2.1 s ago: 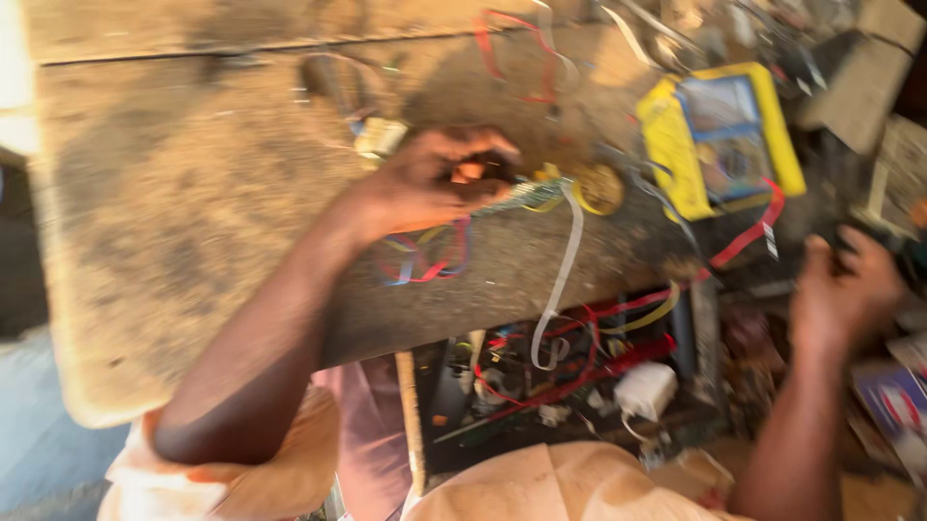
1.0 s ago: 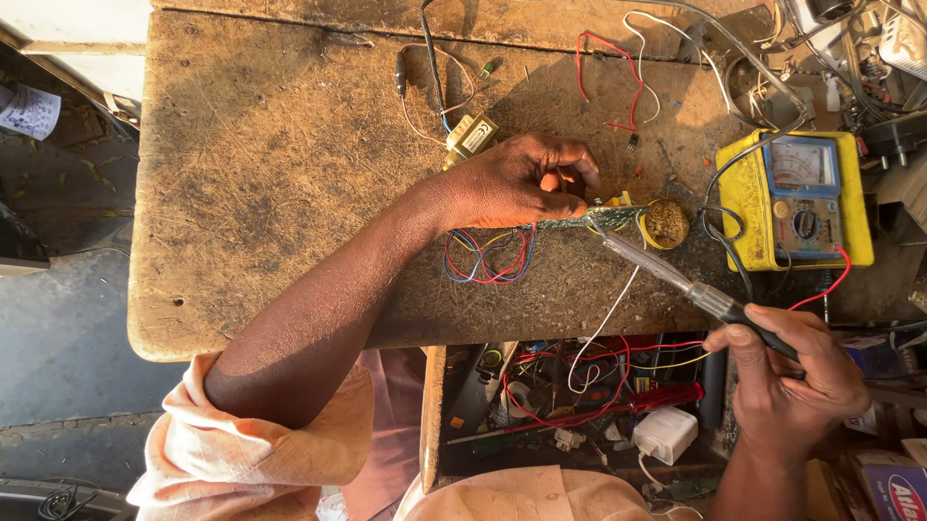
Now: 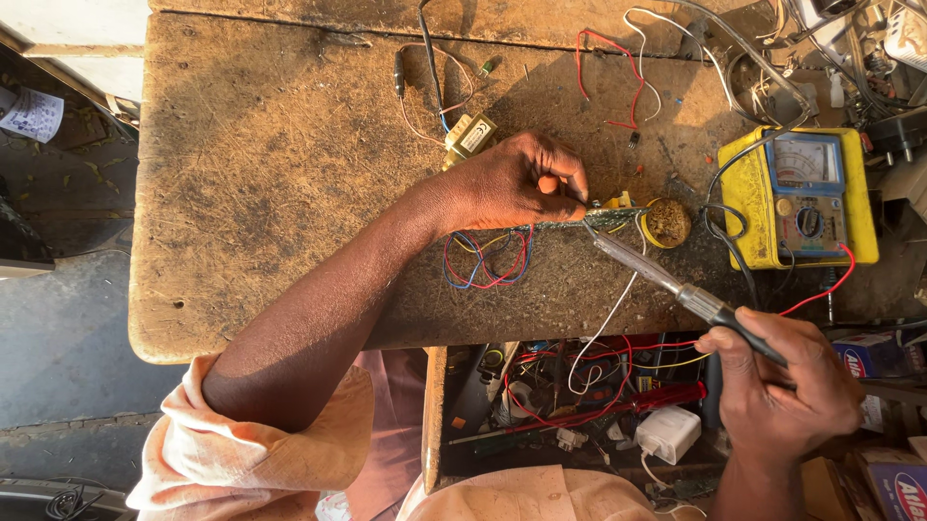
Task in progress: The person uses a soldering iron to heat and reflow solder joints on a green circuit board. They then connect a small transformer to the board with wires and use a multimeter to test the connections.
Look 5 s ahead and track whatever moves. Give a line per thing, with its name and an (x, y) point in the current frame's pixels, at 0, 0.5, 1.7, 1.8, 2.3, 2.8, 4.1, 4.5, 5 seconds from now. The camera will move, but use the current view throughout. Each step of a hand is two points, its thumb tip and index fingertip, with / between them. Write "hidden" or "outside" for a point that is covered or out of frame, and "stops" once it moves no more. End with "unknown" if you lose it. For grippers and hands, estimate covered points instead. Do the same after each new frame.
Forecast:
soldering iron with black handle: (692, 298) (672, 305) (659, 309) (660, 307) (653, 308) (658, 312) (652, 315) stops
left hand: (580, 219)/(578, 208) (582, 215)/(580, 209) (584, 213)/(577, 208) (580, 213)/(573, 211) (579, 211)/(572, 207) (579, 211)/(576, 207) (588, 186)/(585, 180) (584, 202)/(579, 190) (584, 201)/(580, 189)
right hand: (727, 323)/(748, 309) (679, 338)/(713, 328) (661, 346)/(691, 332) (659, 343)/(689, 330) (652, 346)/(680, 332) (669, 344)/(697, 338) (652, 349)/(674, 341) stops

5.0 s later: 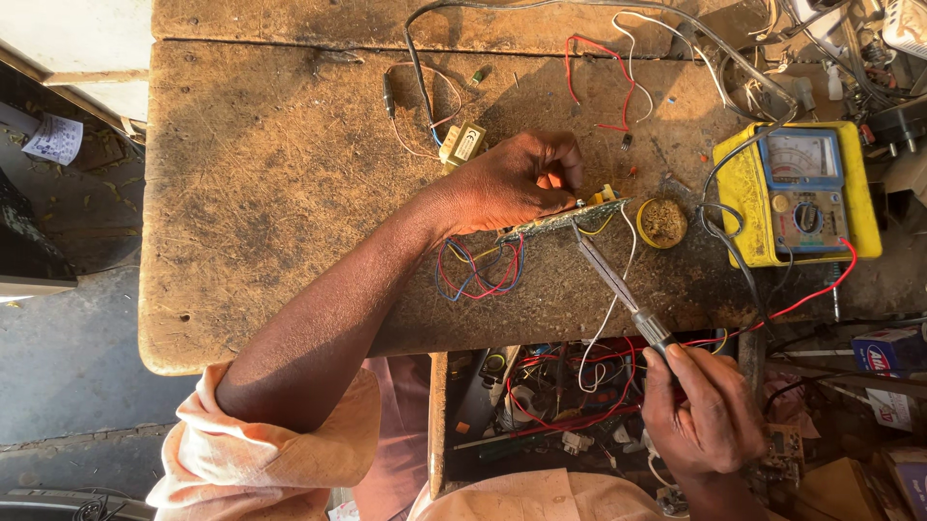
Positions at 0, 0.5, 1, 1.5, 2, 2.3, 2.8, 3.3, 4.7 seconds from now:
green and brown circuit board with wires: (563, 219) (560, 218) (563, 216) (550, 220) (553, 224) (570, 218) (578, 219) (574, 216) (548, 255)
soldering iron with black handle: (645, 321) (642, 321) (638, 319) outside outside (897, 269) stops
left hand: (576, 205)/(572, 193) (567, 204)/(549, 193) (560, 196)/(552, 183) (544, 185)/(566, 164) (542, 177)/(577, 157) (575, 178)/(588, 163) (590, 202)/(593, 180) (591, 204)/(603, 171) (579, 178)/(574, 171)
right hand: (652, 349)/(674, 342) (649, 350)/(668, 343) (644, 352)/(667, 346) outside outside (891, 317)/(911, 304) (618, 232)/(637, 203) (610, 207)/(618, 191) (616, 263)/(621, 250)

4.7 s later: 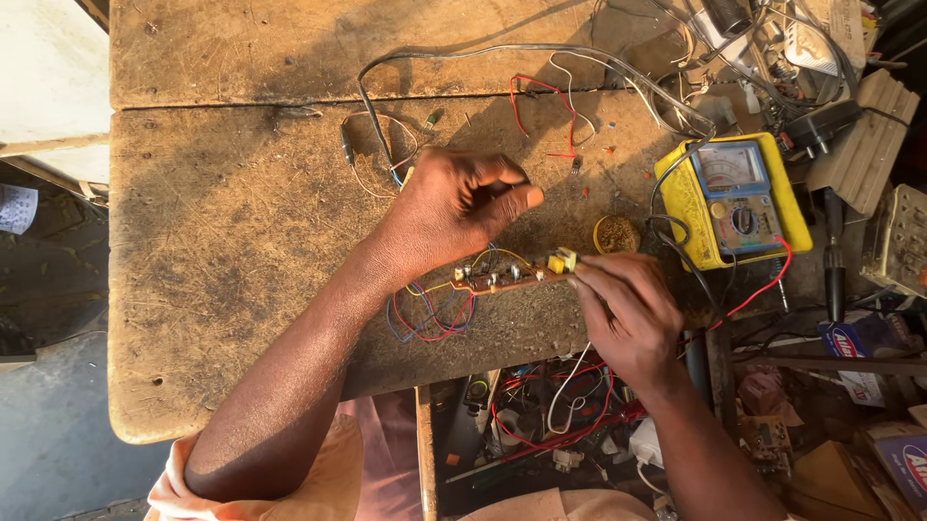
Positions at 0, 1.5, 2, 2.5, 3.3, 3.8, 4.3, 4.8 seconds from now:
green and brown circuit board with wires: (514, 275) (557, 277) (558, 274) stops
left hand: (532, 201)/(528, 195) (529, 263)/(540, 241) (537, 273)/(553, 247) (548, 273)/(550, 249) (546, 281)/(549, 263) (549, 277)/(549, 265) (553, 274)/(552, 263) (544, 269)/(552, 266)
right hand: (579, 277)/(580, 264) (613, 268)/(613, 272) stops

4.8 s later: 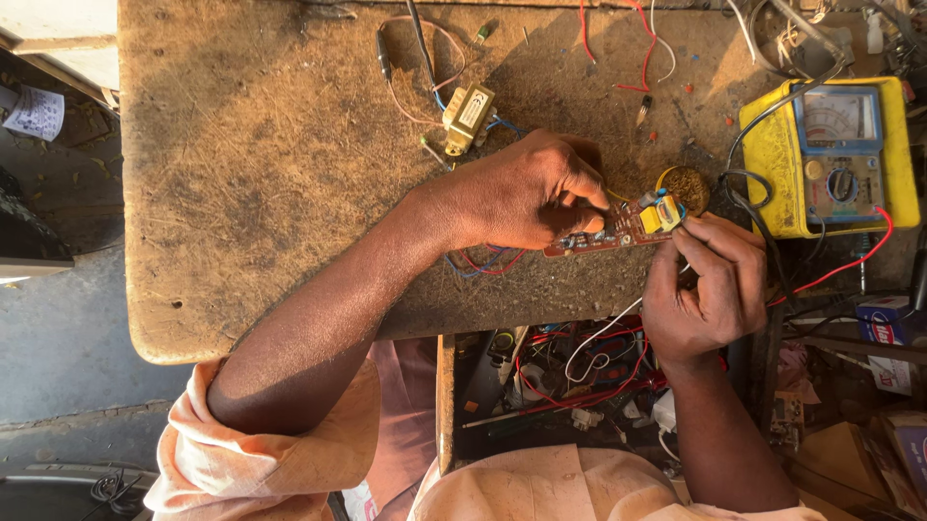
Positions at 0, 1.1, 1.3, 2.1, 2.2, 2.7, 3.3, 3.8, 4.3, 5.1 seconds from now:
green and brown circuit board with wires: (614, 227) (619, 241) (621, 239) (628, 244) (628, 244) (614, 238) (613, 238) (612, 233) (614, 229) (625, 222)
left hand: (596, 223)/(604, 221) (589, 241)/(611, 222) (589, 243)/(616, 220) (590, 235)/(618, 226) (591, 239)/(617, 230) (597, 225)/(617, 212) (596, 219)/(618, 203) (595, 218)/(612, 206) (584, 211)/(612, 202) (564, 209)/(597, 199)
right hand: (681, 226)/(679, 234) (687, 255)/(680, 270) (684, 251)/(680, 274) (697, 252)/(681, 277) (692, 249)/(681, 276) (690, 224)/(686, 232) (672, 224)/(681, 225) (671, 222)/(682, 220) (678, 223)/(688, 222) (690, 223)/(697, 228)

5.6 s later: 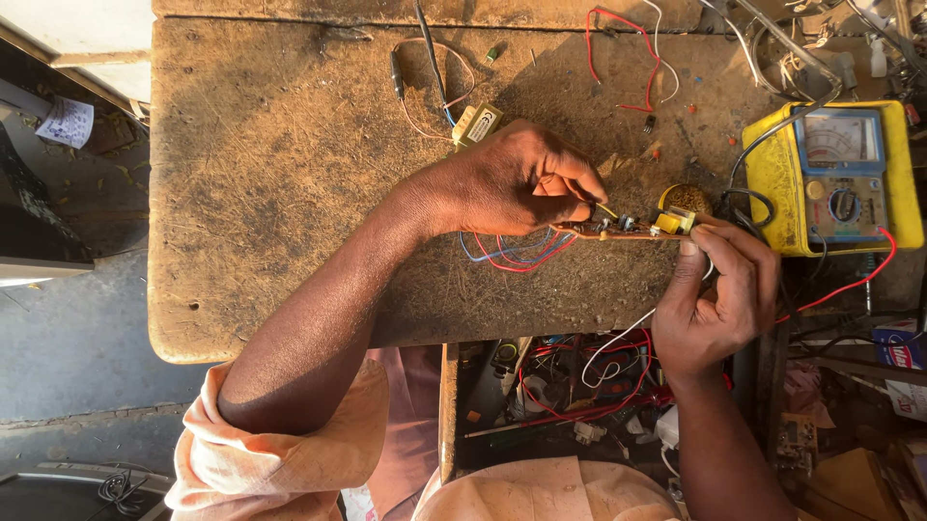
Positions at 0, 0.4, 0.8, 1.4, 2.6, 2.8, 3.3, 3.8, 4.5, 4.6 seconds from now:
green and brown circuit board with wires: (623, 229) (621, 224) (622, 221) (626, 215) (629, 229) (627, 231) (630, 230) (645, 233) (636, 228) (636, 227)
left hand: (582, 216)/(599, 203) (581, 252)/(591, 194) (567, 217)/(601, 176) (590, 206)/(611, 159) (575, 216)/(619, 155) (578, 201)/(621, 164) (604, 225)/(648, 136) (607, 206)/(593, 199) (603, 194)/(578, 155) (611, 197)/(585, 154)
right hand: (694, 238)/(700, 231) (691, 235)/(690, 226) (684, 232)/(683, 225) (618, 250)/(649, 216) (623, 256)/(653, 226) (618, 261)/(647, 232) (619, 259)/(652, 230) (641, 251)/(669, 234) (620, 258)/(662, 232) (617, 262)/(660, 231)

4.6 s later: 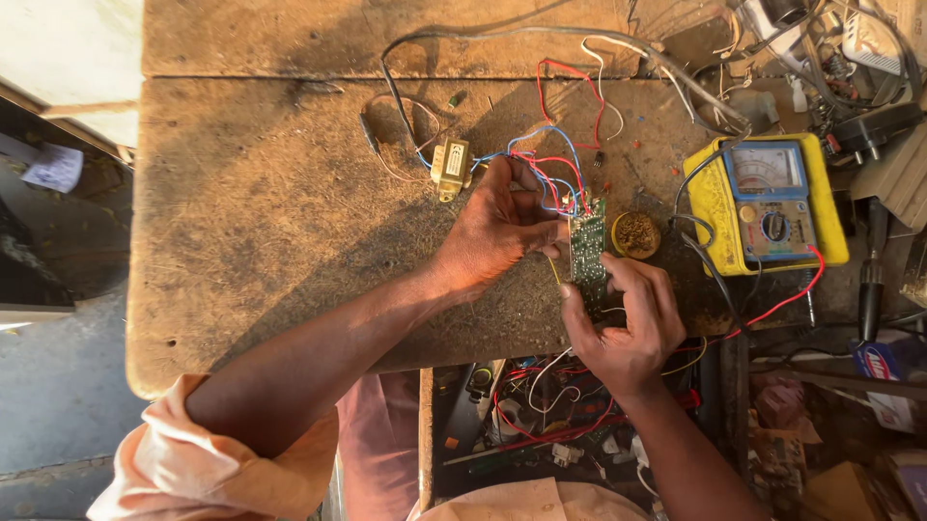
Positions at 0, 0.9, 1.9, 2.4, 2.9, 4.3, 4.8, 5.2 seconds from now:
green and brown circuit board with wires: (587, 252) (570, 270) (583, 261) (585, 260) (585, 265) (589, 263) stops
soldering iron with black handle: (872, 271) (872, 271) (848, 312) (748, 277) (750, 278) (754, 278) (726, 290) (720, 293)
left hand: (564, 225)/(537, 187) (540, 240)/(543, 203) (566, 224)/(558, 203) (568, 221)/(562, 201) (570, 226)/(580, 207) (569, 224)/(585, 194) stops
right hand: (572, 284)/(606, 254) (868, 334)/(920, 331) (890, 345)/(893, 343) (794, 291)/(800, 288) (785, 296)/(812, 289) (797, 315)/(819, 303) (754, 335)/(766, 300) (753, 339)/(758, 305)

